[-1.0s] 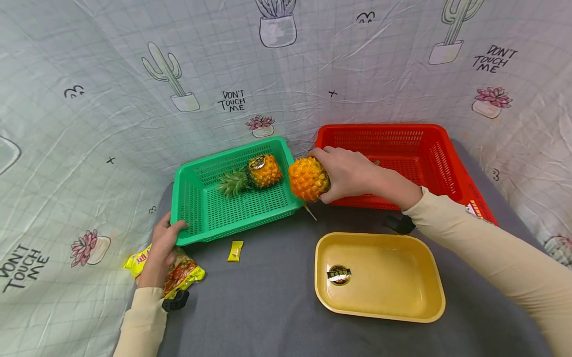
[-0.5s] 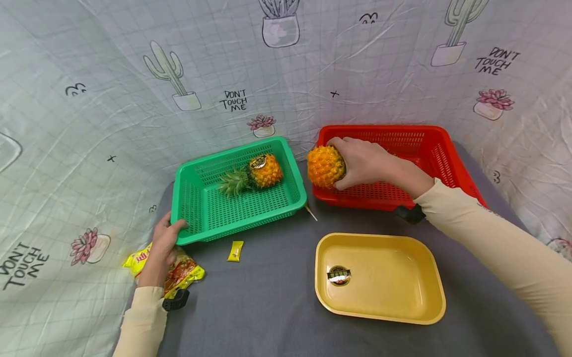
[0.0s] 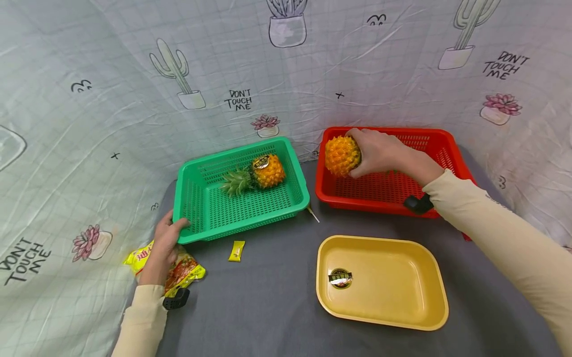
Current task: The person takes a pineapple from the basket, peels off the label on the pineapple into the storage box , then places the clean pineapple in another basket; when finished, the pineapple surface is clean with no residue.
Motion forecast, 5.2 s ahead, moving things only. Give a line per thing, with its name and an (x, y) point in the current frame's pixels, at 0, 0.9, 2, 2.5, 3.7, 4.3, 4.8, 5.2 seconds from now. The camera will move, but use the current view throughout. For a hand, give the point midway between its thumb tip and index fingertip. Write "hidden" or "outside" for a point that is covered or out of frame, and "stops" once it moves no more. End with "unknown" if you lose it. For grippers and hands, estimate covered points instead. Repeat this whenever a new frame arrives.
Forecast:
right hand: (347, 158) (355, 152) (352, 160) (354, 160) (317, 152) (296, 159) (284, 164) (275, 164)

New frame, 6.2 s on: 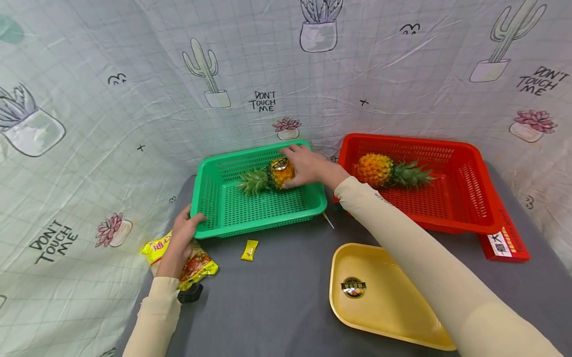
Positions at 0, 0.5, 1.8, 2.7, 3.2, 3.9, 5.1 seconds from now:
right hand: (279, 168) (275, 171) (271, 172) (273, 176) stops

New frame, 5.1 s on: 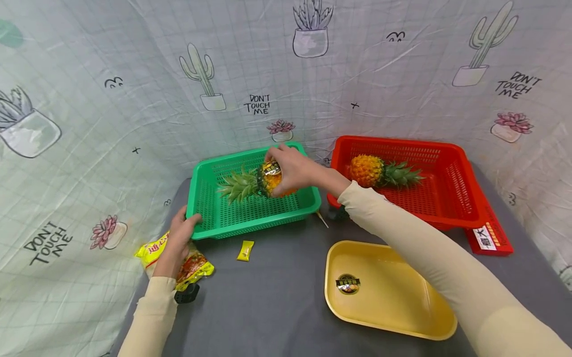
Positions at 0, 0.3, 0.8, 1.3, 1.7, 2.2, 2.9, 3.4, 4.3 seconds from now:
small pineapple: (265, 180) (262, 185) (260, 196) (259, 210) (258, 226) (262, 243) (266, 263) (265, 275) (267, 278)
round black and gold label: (273, 169) (271, 172) (270, 183) (270, 196) (269, 212) (272, 229) (276, 250) (274, 262) (274, 265)
right hand: (266, 179) (264, 184) (263, 195) (264, 209) (264, 224) (267, 242) (271, 261) (269, 274) (270, 279)

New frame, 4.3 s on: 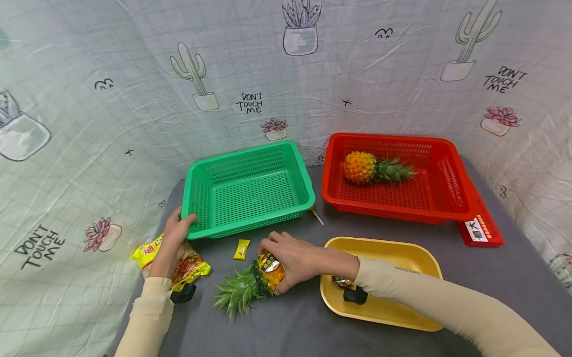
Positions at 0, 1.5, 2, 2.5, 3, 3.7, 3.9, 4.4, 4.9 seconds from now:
left hand: (191, 211) (223, 230) (248, 257) (259, 272) (263, 272) stops
right hand: (265, 277) (265, 278) (265, 277) (265, 276) (268, 273) (264, 261) (264, 262) (264, 263) (266, 258)

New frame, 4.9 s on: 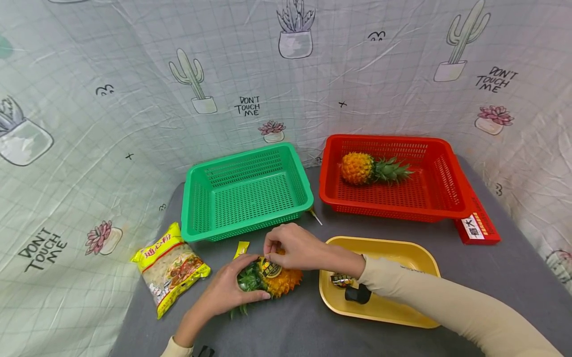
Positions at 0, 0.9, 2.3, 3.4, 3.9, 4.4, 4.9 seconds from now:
round black and gold label: (271, 267) (273, 263) (335, 273) (349, 296) stops
right hand: (265, 258) (272, 257) (330, 264) (345, 288) (348, 287) (346, 288) (331, 274)

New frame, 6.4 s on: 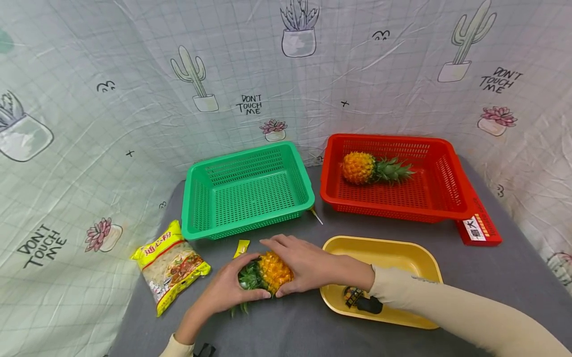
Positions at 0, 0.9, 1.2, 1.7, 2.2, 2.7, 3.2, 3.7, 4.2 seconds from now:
left hand: (263, 272) (264, 274) (264, 273) (263, 274) (244, 256) (205, 216) (183, 210) (185, 220) (187, 220)

